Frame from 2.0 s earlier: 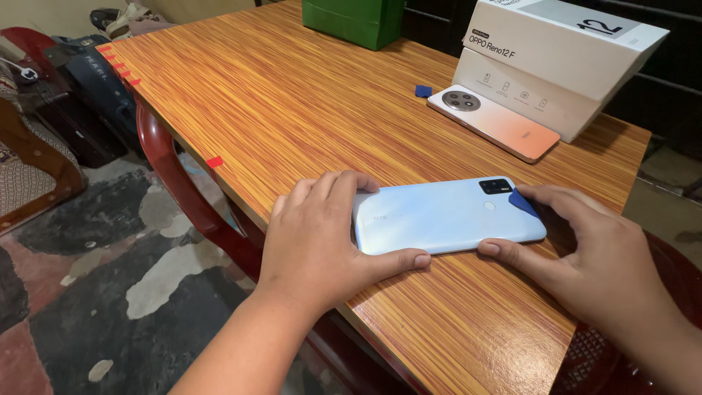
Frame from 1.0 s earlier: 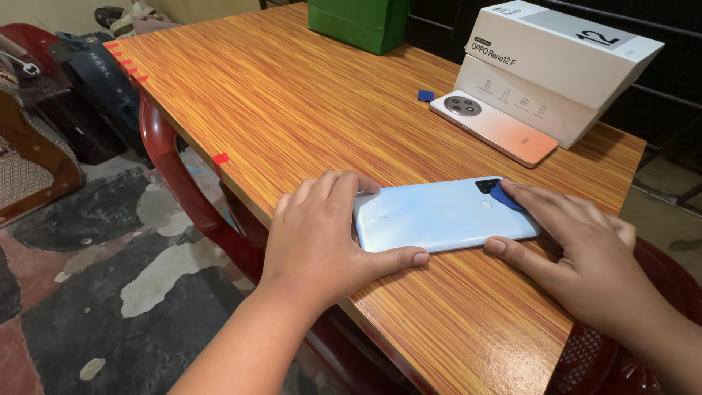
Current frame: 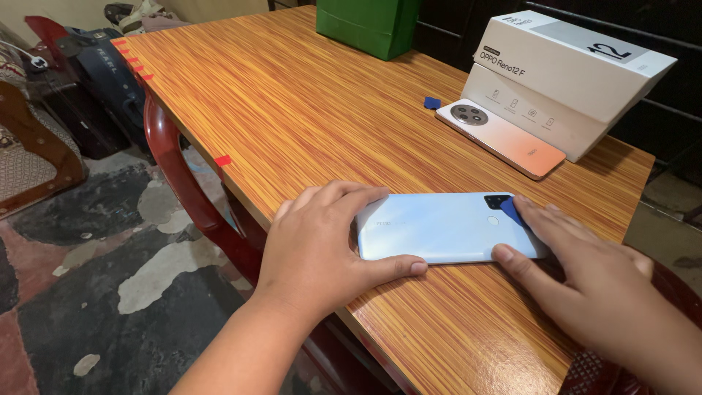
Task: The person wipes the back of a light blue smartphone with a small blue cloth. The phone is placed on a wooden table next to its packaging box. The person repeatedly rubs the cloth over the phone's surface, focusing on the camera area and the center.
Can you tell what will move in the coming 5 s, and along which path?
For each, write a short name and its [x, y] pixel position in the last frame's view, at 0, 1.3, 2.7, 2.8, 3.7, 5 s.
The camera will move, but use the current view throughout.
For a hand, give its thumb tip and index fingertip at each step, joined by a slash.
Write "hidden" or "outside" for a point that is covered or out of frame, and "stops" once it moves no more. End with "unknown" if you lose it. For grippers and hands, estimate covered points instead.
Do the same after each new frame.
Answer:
small blue wiping cloth: [512, 211] [537, 242] [513, 210] [512, 219] [493, 212] [478, 201]
right hand: [508, 260]/[533, 222] [535, 291]/[557, 256] [522, 255]/[525, 212] [516, 268]/[515, 218] [502, 235]/[497, 212] [498, 205]/[480, 197]

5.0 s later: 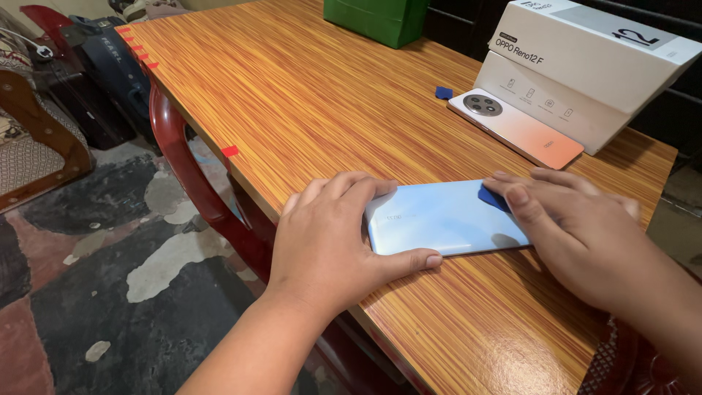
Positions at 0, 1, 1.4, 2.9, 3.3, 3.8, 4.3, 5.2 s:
small blue wiping cloth: [491, 196] [506, 214] [525, 195] [489, 192] [486, 196] [490, 189] [490, 198] [456, 197]
left hand: [445, 271]/[386, 193] [447, 271]/[384, 196] [444, 269]/[384, 193] [442, 261]/[388, 185] [444, 261]/[384, 185] [445, 262]/[385, 186] [439, 263]/[386, 184] [432, 254]/[381, 186]
right hand: [513, 201]/[493, 193] [522, 234]/[514, 214] [535, 192]/[558, 192] [488, 225]/[490, 178] [488, 221]/[486, 193] [479, 222]/[493, 172] [486, 230]/[496, 191] [474, 232]/[461, 190]

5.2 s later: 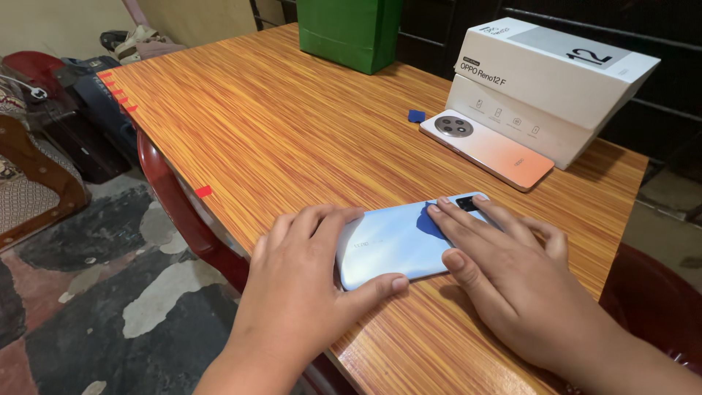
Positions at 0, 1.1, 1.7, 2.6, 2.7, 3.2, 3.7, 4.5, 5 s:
light blue smartphone: [421, 240] [419, 230] stops
small blue wiping cloth: [430, 222] [373, 209] [364, 221] [321, 209] [320, 208] [341, 223] [337, 236] [343, 226] [336, 205]
left hand: [405, 283]/[354, 216] [425, 262]/[380, 206] [416, 285]/[370, 209] [363, 249]/[329, 204] [360, 247]/[325, 209] [373, 275]/[351, 233] [360, 310]/[341, 246] [376, 285]/[348, 236] [374, 251]/[346, 200]
right hand: [448, 257]/[435, 214] [486, 212]/[459, 186] [473, 216]/[453, 201] [472, 214]/[461, 202] [470, 213]/[459, 202] [474, 217]/[454, 221] [475, 218]/[455, 220] [469, 220]/[456, 218] [459, 221]/[451, 216]

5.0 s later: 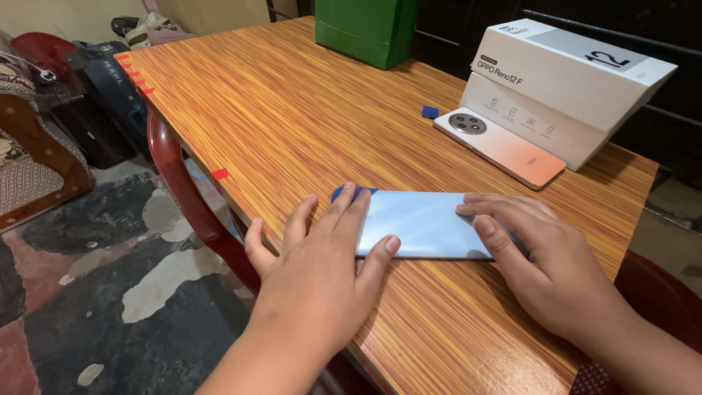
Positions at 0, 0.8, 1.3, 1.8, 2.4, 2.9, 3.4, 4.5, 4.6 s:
small blue wiping cloth: [352, 195] [360, 182] [401, 194] [398, 218] [386, 220] [386, 225] [343, 197] [396, 230] [397, 230]
left hand: [389, 243]/[361, 192] [406, 212]/[368, 185] [442, 235]/[408, 190] [433, 287]/[403, 227] [429, 290]/[387, 224] [426, 305]/[394, 208] [399, 261]/[342, 200] [399, 282]/[400, 255] [396, 290]/[402, 254]
right hand: [475, 218]/[464, 213] [469, 220]/[459, 213] [485, 206]/[465, 208] [477, 214]/[465, 215] [477, 218]/[465, 214] [475, 218]/[462, 216] [476, 222]/[467, 216] [461, 237]/[462, 214] [462, 236]/[463, 216]

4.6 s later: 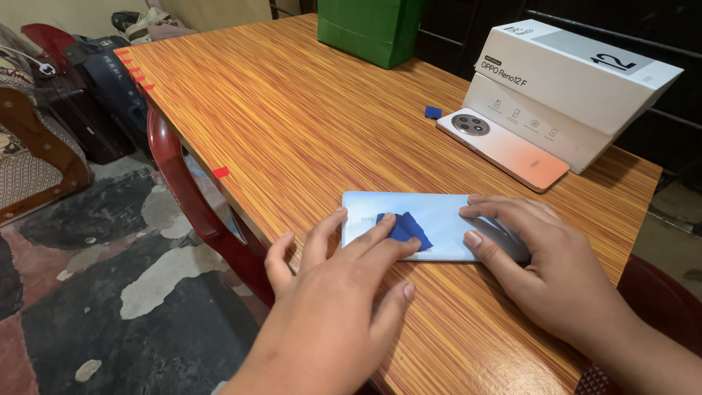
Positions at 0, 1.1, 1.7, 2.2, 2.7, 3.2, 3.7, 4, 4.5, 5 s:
small blue wiping cloth: [404, 230] [403, 228] [407, 226] [434, 230] [418, 221] [428, 226] [429, 227] [435, 236] [416, 212] [421, 215]
left hand: [403, 291]/[408, 254] [439, 274]/[410, 226] [426, 283]/[410, 223] [448, 291]/[437, 229] [438, 274]/[425, 216] [448, 284]/[425, 223] [455, 304]/[427, 230] [462, 339]/[431, 241] [471, 299]/[408, 207] [472, 318]/[428, 223]

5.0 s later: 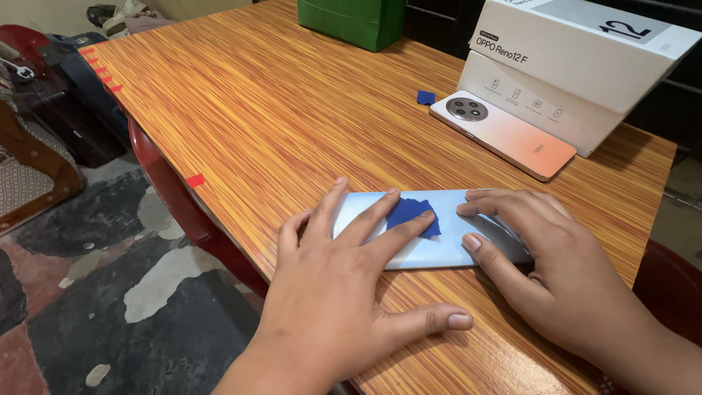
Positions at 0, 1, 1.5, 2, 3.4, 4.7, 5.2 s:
light blue smartphone: [430, 229] [429, 229] [428, 229] [431, 230] [426, 228] [435, 247] [431, 243]
small blue wiping cloth: [412, 217] [427, 230] [424, 245] [399, 214] [447, 207] [467, 188] [444, 232]
left hand: [470, 331]/[422, 224] [456, 291]/[433, 231] [462, 309]/[428, 249] [466, 314]/[401, 215] [473, 339]/[444, 210] [437, 295]/[384, 207] [439, 290]/[381, 206]
right hand: [473, 243]/[472, 216] [476, 243]/[476, 214] [476, 243]/[476, 215] [469, 239]/[477, 213] [465, 259]/[462, 215] [471, 241]/[475, 195] [475, 273]/[449, 239]

